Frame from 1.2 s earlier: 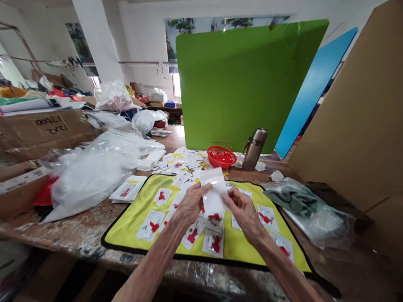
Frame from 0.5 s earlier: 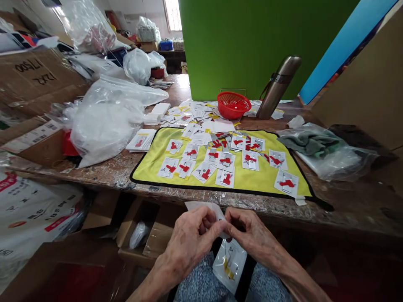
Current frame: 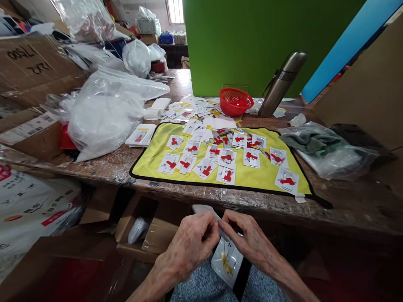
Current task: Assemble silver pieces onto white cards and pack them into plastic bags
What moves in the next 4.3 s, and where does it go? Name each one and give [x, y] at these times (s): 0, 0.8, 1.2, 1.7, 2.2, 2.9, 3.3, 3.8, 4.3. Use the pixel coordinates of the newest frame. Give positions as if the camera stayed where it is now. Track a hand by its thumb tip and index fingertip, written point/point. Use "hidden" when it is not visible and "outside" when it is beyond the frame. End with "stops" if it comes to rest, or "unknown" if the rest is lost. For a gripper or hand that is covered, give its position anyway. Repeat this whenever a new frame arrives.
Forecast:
white plastic bag with hang hole: [209, 215] [207, 223] [221, 230] [227, 238] [220, 232] [211, 234] [208, 225] [213, 219] [220, 219]
white card with red print and silver piece: [226, 175] [226, 175] [226, 175] [226, 175] [226, 175] [224, 173] [242, 179] [244, 222] [234, 218]
left hand: [215, 225]/[212, 239] [219, 235]/[220, 248] [213, 220]/[200, 199] [233, 251]/[223, 212] [225, 245]/[219, 222] [216, 246]/[211, 222] [215, 237]/[207, 216] [227, 237]/[220, 208] [235, 238]/[228, 210]
right hand: [218, 223]/[225, 235] [225, 235]/[218, 233] [228, 235]/[225, 245] [220, 235]/[234, 251] [242, 191]/[241, 196] [224, 172]/[234, 165] [240, 180]/[240, 178] [243, 225]/[239, 220] [238, 214]/[242, 218]

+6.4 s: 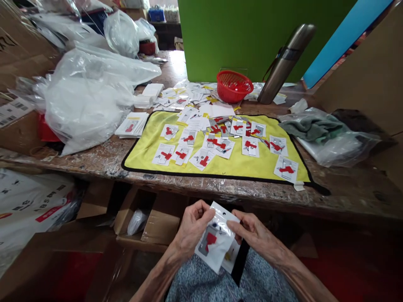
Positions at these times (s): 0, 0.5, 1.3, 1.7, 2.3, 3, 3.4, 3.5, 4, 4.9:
white plastic bag with hang hole: [216, 237] [227, 247] stops
white plastic bag with hang hole: hidden [221, 111] [242, 107] [221, 157] [215, 193] [211, 198] [221, 205] [220, 201] [229, 212] [218, 209]
white card with red print and silver piece: [211, 241] hidden hidden hidden [224, 248] stops
left hand: [218, 211]/[211, 222] [215, 121]/[216, 124] [229, 110]/[226, 110] [228, 142]/[226, 143] [226, 199]/[217, 211] [219, 211]/[219, 224] [222, 216]/[222, 227] [225, 216]/[225, 228] [222, 204]/[217, 196] [224, 218]/[218, 207]

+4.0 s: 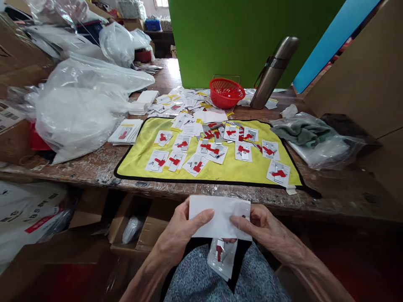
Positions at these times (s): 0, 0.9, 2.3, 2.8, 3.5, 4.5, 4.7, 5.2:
white plastic bag with hang hole: [220, 217] [210, 214] [203, 206] [203, 205] [204, 206] [201, 207] [197, 203] [205, 212]
white card with red print and silver piece: [218, 153] [218, 153] [222, 157] [224, 159] [223, 157] [221, 155] [235, 169] [229, 211]
left hand: [214, 209]/[209, 201] [216, 223]/[210, 212] [208, 220]/[201, 191] [210, 219]/[201, 191] [211, 222]/[203, 193] [207, 217]/[200, 194] [203, 210]/[199, 195] [216, 225]/[211, 197]
right hand: [230, 218]/[225, 225] [227, 181]/[226, 187] [223, 151]/[224, 144] [212, 148]/[213, 148] [223, 154]/[224, 151] [221, 153]/[222, 151] [224, 166]/[229, 167] [220, 212]/[223, 207]

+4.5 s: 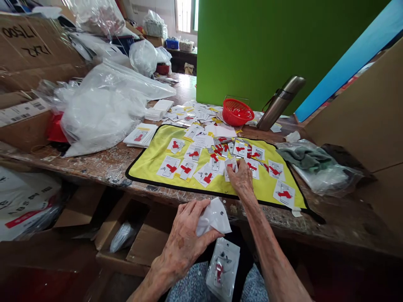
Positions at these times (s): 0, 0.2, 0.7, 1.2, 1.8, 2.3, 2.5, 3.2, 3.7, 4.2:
white plastic bag with hang hole: [213, 218] [209, 214] [220, 225] [222, 222] [227, 222] [229, 231] [233, 252] [232, 241] [231, 258] hidden
white card with red print and silver piece: [231, 169] [247, 185] [239, 226] [228, 224] [223, 223] [217, 231] [220, 258] [218, 249] [224, 264] hidden
left hand: [217, 230]/[212, 205] [214, 222]/[211, 205] [224, 240]/[223, 210] [228, 239]/[222, 209] [228, 242]/[223, 209] [233, 244]/[228, 217] [228, 227]/[223, 235] [230, 221]/[221, 229] [222, 219]/[217, 220] [228, 131]/[221, 129]
right hand: [232, 167]/[233, 166] [238, 181]/[241, 182] [233, 226]/[235, 221] [228, 214]/[236, 222] [232, 220]/[237, 227] [221, 226]/[228, 232] [224, 242]/[232, 239] [233, 224]/[231, 234] [235, 244]/[234, 249] [249, 205]/[240, 196]

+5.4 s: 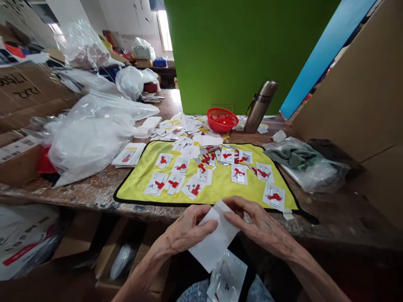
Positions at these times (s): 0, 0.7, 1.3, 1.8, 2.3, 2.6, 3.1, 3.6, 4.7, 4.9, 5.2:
white plastic bag with hang hole: [214, 236] [210, 244] [214, 244] [217, 240] [215, 245] [224, 258] [219, 266] [212, 256] [199, 228] [198, 229] [202, 235]
white card with red print and silver piece: [239, 174] [239, 174] [239, 174] [239, 174] [239, 174] [239, 174] [239, 174] [239, 174] [229, 205] [228, 230] [224, 229]
left hand: [220, 221]/[223, 223] [218, 242]/[214, 260] [211, 249]/[213, 264] [215, 245]/[215, 260] [216, 260]/[218, 269] [218, 255]/[207, 241] [217, 259]/[207, 240] [226, 268]/[217, 241] [213, 239]/[201, 213] [212, 239]/[202, 210] [217, 248]/[211, 214]
right hand: [226, 215]/[226, 209] [208, 255]/[222, 268] [223, 251]/[220, 262] [228, 250]/[222, 260] [229, 257]/[221, 255] [230, 254]/[230, 255] [216, 260]/[220, 269] [226, 224]/[227, 232] [226, 199]/[232, 200] [222, 225]/[228, 228] [217, 229]/[222, 224]

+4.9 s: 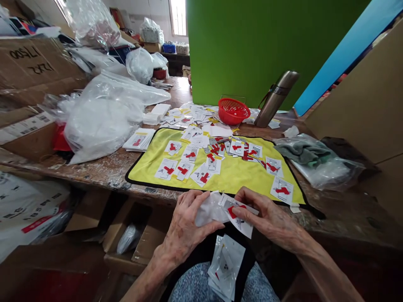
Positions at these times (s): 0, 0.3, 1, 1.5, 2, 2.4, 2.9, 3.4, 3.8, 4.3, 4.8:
white plastic bag with hang hole: [211, 210] [214, 215] [223, 220] [220, 247] [220, 254] [230, 263] [233, 274] [258, 219] [250, 173] [174, 141] [140, 128]
white card with red print and silver piece: [238, 214] [233, 214] [219, 220] [213, 254] [218, 260] [228, 269] [235, 282] [258, 226] [249, 177] [175, 145] hidden
left hand: [221, 222]/[212, 194] [225, 230]/[221, 199] [230, 237]/[224, 201] [226, 229]/[220, 235] [225, 228]/[218, 236] [224, 253]/[218, 238] unknown
right hand: [233, 208]/[238, 212] [227, 213]/[232, 208] [218, 214]/[218, 215] [223, 232]/[224, 238] [230, 234]/[234, 244] [236, 250]/[238, 252] [239, 260]/[241, 243] [259, 222]/[251, 216] [250, 179]/[248, 171] [168, 139]/[168, 142] [138, 131]/[141, 132]

